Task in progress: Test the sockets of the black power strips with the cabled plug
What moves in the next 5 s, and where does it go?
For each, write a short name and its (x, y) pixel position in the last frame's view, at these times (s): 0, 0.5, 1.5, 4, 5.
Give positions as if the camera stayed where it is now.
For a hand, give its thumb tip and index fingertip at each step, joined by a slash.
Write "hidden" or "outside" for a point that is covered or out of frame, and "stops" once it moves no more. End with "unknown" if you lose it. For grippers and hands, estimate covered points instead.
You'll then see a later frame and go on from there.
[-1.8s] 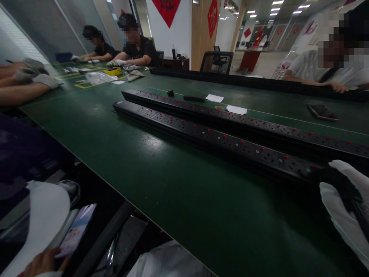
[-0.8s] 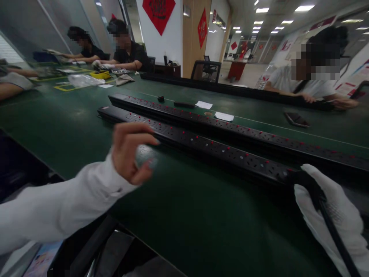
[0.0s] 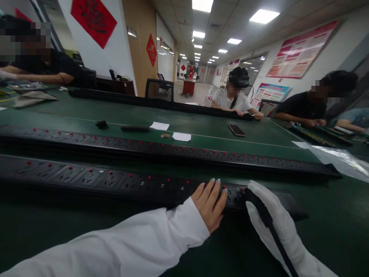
black cabled plug: (251, 197) (252, 197) (252, 199) (250, 195) (263, 198)
right hand: (253, 207)/(254, 186) (251, 204)/(251, 187) (254, 205)/(252, 187) (255, 205)/(257, 183) (266, 204)/(263, 187)

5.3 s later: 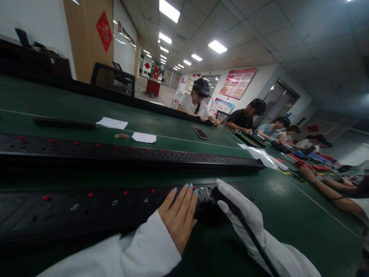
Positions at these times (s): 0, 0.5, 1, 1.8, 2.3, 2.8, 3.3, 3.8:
black cabled plug: (220, 195) (205, 193) (203, 195) (200, 194) (200, 192) (199, 193) (202, 195) (203, 196)
right hand: (223, 200)/(222, 184) (210, 198)/(204, 182) (212, 200)/(204, 186) (204, 199)/(200, 184) (200, 207)/(199, 191) (200, 206)/(199, 190) (205, 202)/(201, 185) (205, 203)/(202, 184)

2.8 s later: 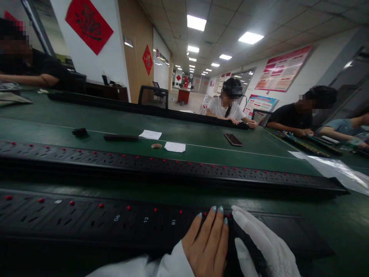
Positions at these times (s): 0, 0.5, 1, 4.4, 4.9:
black cabled plug: (235, 228) (239, 231) (241, 231) hidden (243, 233)
left hand: (224, 245)/(228, 226) (225, 246)/(231, 222) (226, 245)/(236, 224) (224, 246)/(243, 230) (225, 246)/(243, 229)
right hand: (237, 249)/(235, 223) (244, 241)/(237, 217) (244, 240)/(239, 215) unknown

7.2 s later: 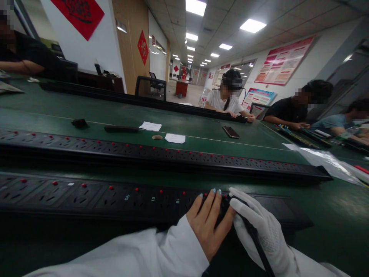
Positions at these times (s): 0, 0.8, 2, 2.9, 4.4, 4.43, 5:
right hand: (241, 217)/(234, 200) (240, 216)/(233, 197) (238, 215)/(233, 195) (236, 214)/(229, 191) (236, 214)/(227, 196) stops

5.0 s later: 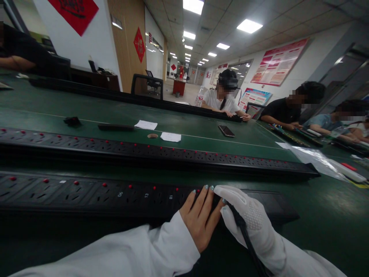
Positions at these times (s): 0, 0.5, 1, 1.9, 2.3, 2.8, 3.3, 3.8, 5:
right hand: (227, 207)/(217, 191) (229, 208)/(223, 192) (231, 209)/(226, 194) unknown

